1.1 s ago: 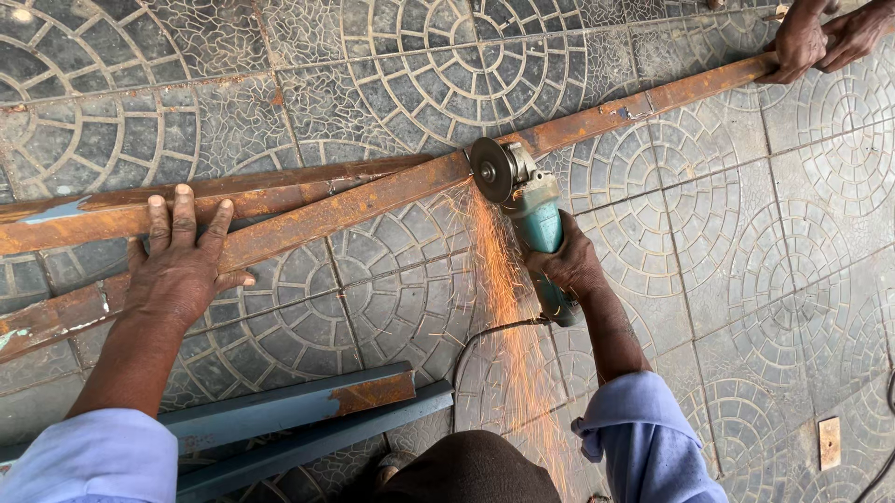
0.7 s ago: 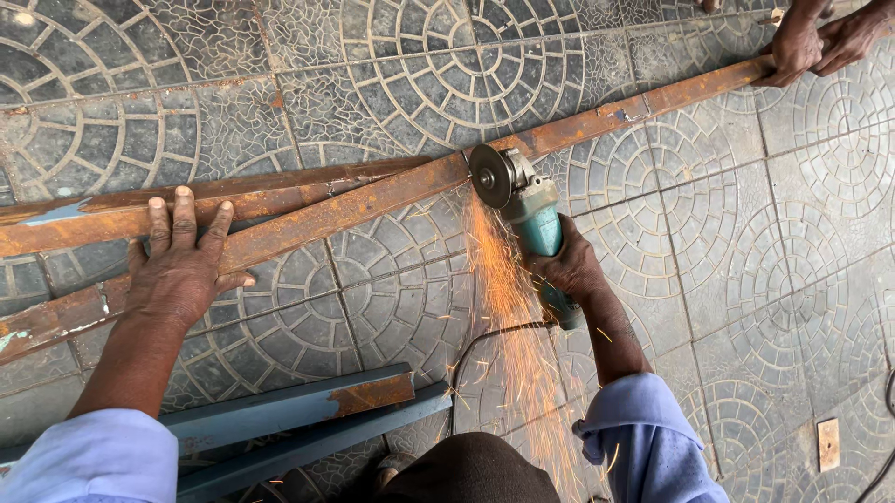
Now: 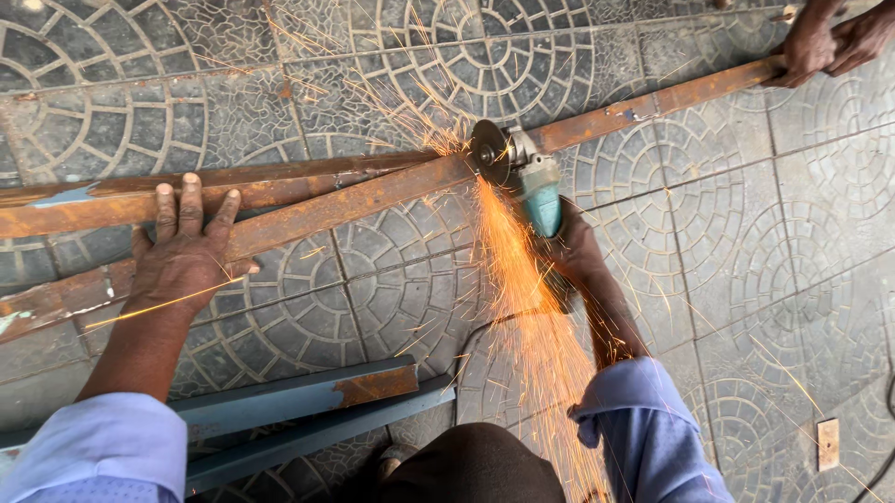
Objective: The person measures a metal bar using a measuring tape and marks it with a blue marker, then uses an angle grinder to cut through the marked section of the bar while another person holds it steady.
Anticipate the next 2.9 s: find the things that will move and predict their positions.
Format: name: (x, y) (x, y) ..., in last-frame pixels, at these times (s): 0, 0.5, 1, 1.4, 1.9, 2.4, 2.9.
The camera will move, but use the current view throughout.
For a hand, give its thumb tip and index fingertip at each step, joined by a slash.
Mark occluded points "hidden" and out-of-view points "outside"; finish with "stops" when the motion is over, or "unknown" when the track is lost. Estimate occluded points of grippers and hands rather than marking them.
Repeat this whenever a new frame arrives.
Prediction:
teal angle grinder: (538, 204) (543, 209) (541, 224) (543, 220) (540, 220) (541, 233) (581, 374)
left hand: (259, 272)/(237, 197) (262, 274)/(238, 199) (258, 271)/(236, 196) (262, 268)/(237, 195) (261, 268)/(237, 196) (260, 270)/(236, 197) (311, 268)/(304, 218)
right hand: (531, 242)/(549, 199) (540, 247)/(555, 206) (541, 253)/(557, 209) (538, 258)/(556, 216) (529, 255)/(553, 213) (534, 271)/(556, 230) (566, 394)/(560, 373)

